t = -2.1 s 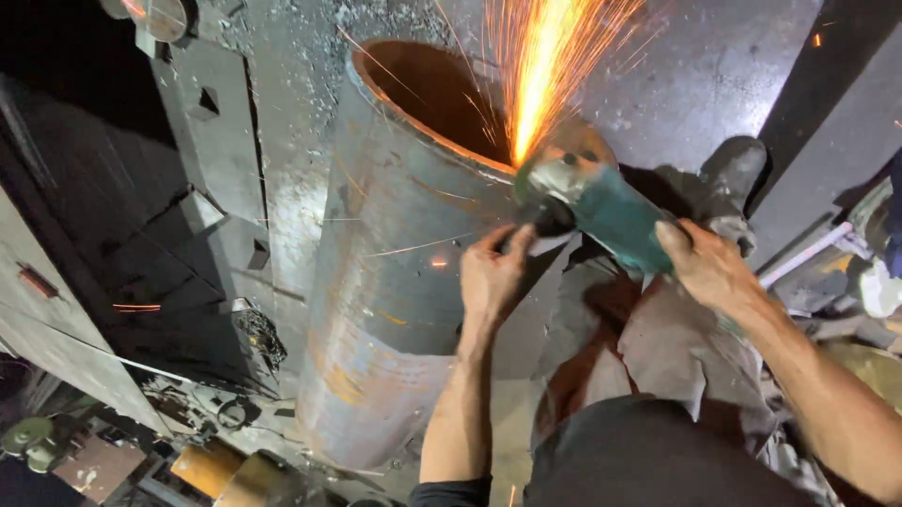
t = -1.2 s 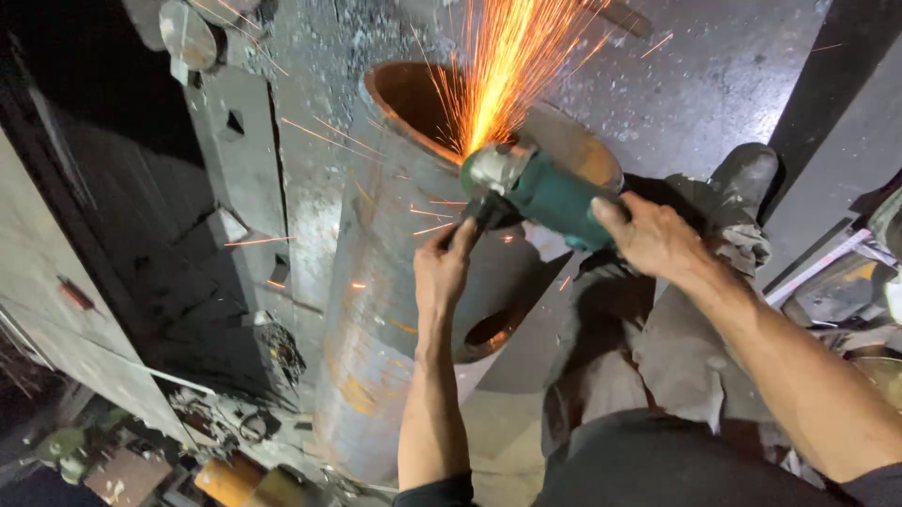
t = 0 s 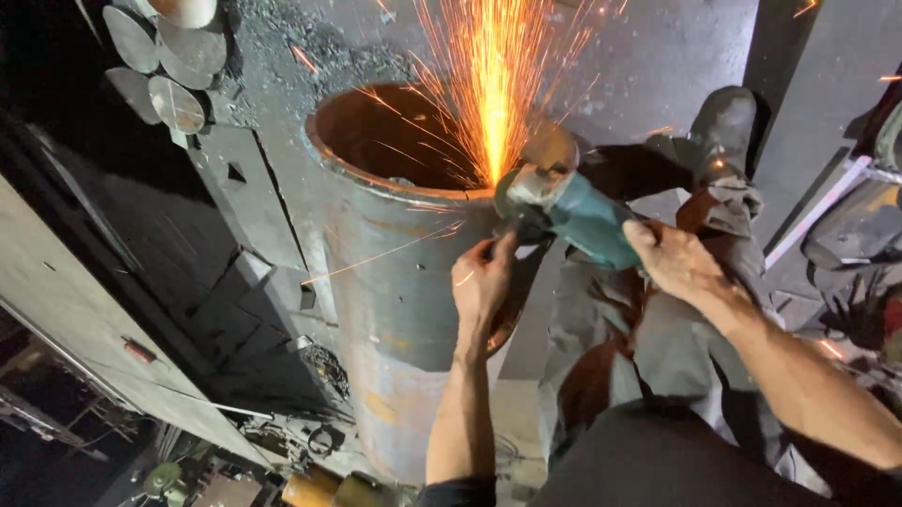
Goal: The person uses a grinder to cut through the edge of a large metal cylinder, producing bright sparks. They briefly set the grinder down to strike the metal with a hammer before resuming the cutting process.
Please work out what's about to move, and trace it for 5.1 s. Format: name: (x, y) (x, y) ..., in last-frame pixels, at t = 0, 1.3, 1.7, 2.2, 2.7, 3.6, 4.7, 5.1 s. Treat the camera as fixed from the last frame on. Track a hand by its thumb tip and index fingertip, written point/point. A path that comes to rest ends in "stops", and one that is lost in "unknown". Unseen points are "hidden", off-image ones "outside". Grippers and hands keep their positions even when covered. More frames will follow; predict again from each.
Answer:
teal angle grinder: (575, 213) (593, 215) (596, 217) (587, 217) (593, 219) (559, 214) (577, 216) (577, 218)
left hand: (510, 239)/(505, 246) (530, 236)/(517, 240) (535, 236)/(526, 244) (530, 235)/(527, 245) (532, 245)/(524, 250) (494, 244)/(490, 248) (521, 230)/(512, 238) (524, 229)/(518, 249)
right hand: (630, 226)/(636, 234) (644, 226)/(646, 230) (648, 231)/(650, 247) (639, 230)/(639, 236) (645, 233)/(645, 239) (609, 224)/(621, 218) (627, 221)/(629, 232) (623, 223)/(626, 231)

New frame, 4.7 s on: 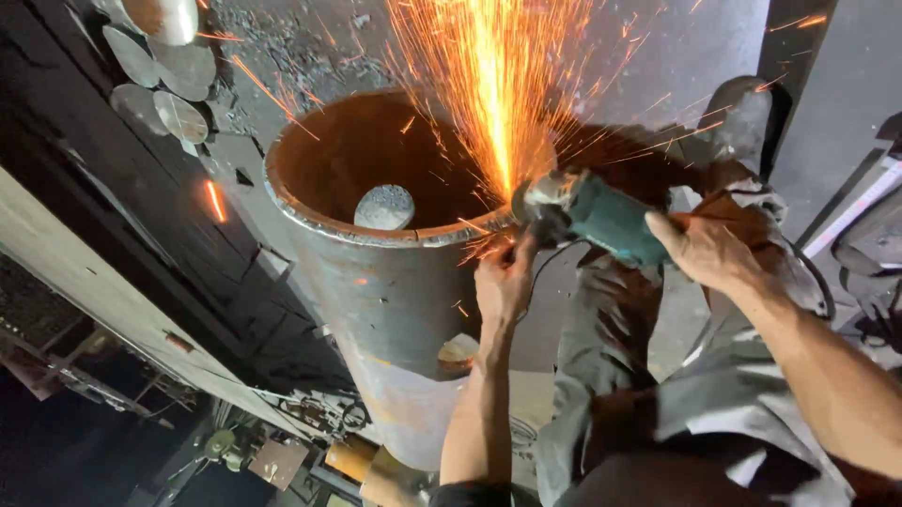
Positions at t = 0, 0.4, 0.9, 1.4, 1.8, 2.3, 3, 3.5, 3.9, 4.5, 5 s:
left hand: (529, 232)/(522, 239) (532, 231)/(528, 250) (526, 232)/(527, 252) (526, 229)/(522, 254) (524, 243)/(520, 253) (524, 243)/(518, 256) (527, 248)/(525, 254) (530, 246)/(532, 256) stops
right hand: (650, 219)/(653, 227) (645, 220)/(651, 226) (646, 218)/(656, 216) (648, 217)/(653, 219) (652, 219)/(647, 237) (647, 218)/(653, 219) (655, 216)/(662, 221) (659, 215)/(663, 218) (659, 215)/(667, 209) (663, 212)/(674, 208) (667, 206)/(678, 215)

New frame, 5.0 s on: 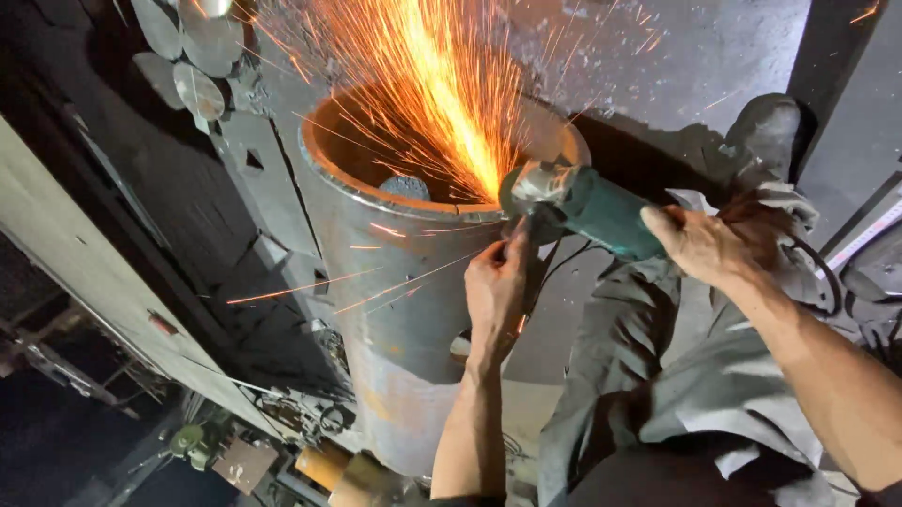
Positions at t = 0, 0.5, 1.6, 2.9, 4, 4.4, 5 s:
teal angle grinder: (585, 207) (602, 208) (590, 209) (573, 205) (578, 206) (567, 156) (567, 152)
left hand: (523, 233)/(524, 254) (538, 223)/(530, 235) (522, 251)/(518, 253) (504, 241)/(503, 246) (524, 262)/(513, 257) (539, 233)/(527, 230) (559, 224)/(543, 224)
right hand: (650, 214)/(659, 224) (666, 213)/(667, 221) (659, 219)/(670, 226) (639, 216)/(653, 210) (663, 235)/(676, 221) (729, 275)/(770, 233) (787, 286)/(842, 272)

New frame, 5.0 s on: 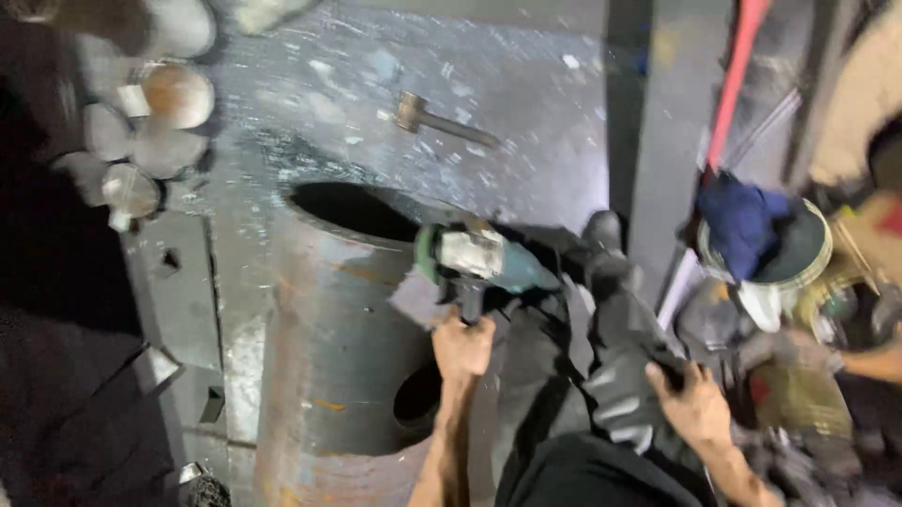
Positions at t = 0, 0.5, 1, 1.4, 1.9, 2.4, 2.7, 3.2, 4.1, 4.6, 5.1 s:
teal angle grinder: (490, 259) (524, 266) (506, 268) (513, 276) (523, 285) (525, 184) (529, 182) (528, 188) (508, 174) (509, 196) (512, 208)
left hand: (486, 313)/(473, 314) (515, 310)/(501, 295) (519, 304)/(503, 292) unknown
right hand: (651, 371)/(683, 359) (500, 311)/(506, 278) (506, 299)/(504, 263) (534, 249)/(527, 210) (567, 225)/(551, 189) (597, 205)/(579, 159) (596, 209)/(582, 161) (584, 225)/(576, 172) (564, 185)/(569, 124) (554, 196)/(569, 170) (549, 212)/(562, 192)

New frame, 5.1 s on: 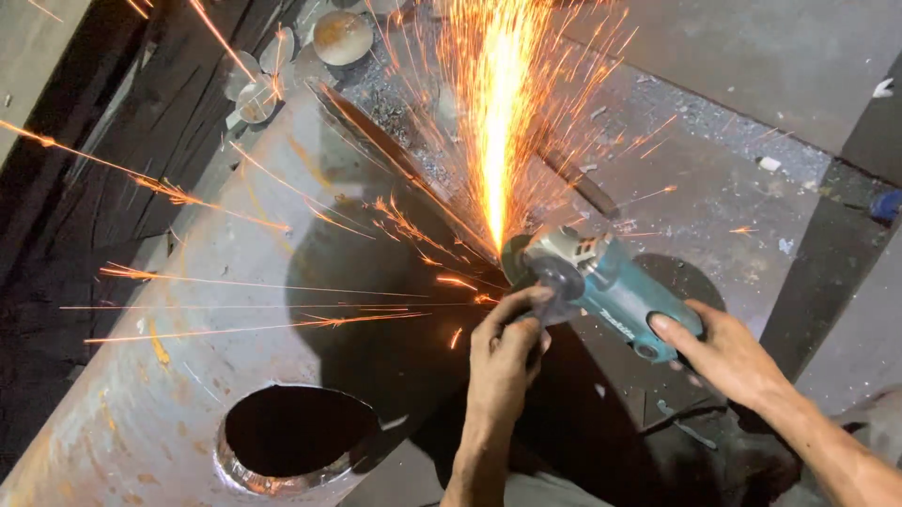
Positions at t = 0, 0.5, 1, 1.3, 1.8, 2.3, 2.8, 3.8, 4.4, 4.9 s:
teal angle grinder: (606, 286) (593, 285) (583, 282) (574, 277) (582, 276) (575, 274) (577, 278) (588, 283) (586, 287) (584, 292)
left hand: (527, 318)/(541, 287) (512, 326)/(528, 310) (503, 328)/(522, 309) (498, 330)/(516, 310) (508, 318)/(528, 298) (509, 301)/(527, 283) (521, 292)/(533, 277) (523, 308)/(535, 294) (512, 332)/(525, 321) (518, 347)/(530, 335)
right hand: (647, 317)/(669, 312) (635, 325)/(665, 308) (627, 320)/(654, 306) (619, 314)/(639, 295) (626, 301)/(633, 296) (615, 284)/(611, 296) (629, 281)/(629, 302) (634, 298)/(639, 314) (634, 320)/(635, 317) (635, 327)/(636, 313)

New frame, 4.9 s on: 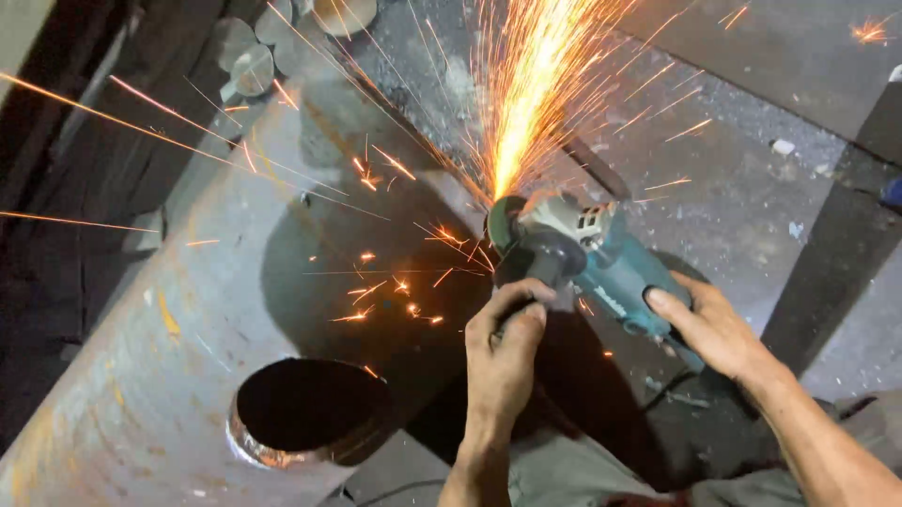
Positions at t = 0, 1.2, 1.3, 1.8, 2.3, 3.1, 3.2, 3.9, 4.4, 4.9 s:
teal angle grinder: (603, 262) (617, 299) (610, 302) (615, 293) (620, 295) (627, 296) (627, 294) (628, 295) (634, 292) (630, 299)
left hand: (538, 320)/(551, 308) (546, 332)/(558, 320) (535, 332)/(550, 320) (545, 332)/(558, 322) (553, 326)/(564, 314) (551, 326)/(562, 315) (554, 320)/(564, 309) (565, 315)/(575, 304) (572, 311)/(582, 302) (567, 318)/(577, 309)
right hand: (654, 297)/(652, 283) (648, 336)/(652, 335) (647, 339)/(652, 331) (653, 334)/(657, 328) (652, 333)/(652, 332) (652, 337)/(660, 332) (654, 336)/(661, 334) (655, 341)/(661, 341) stops

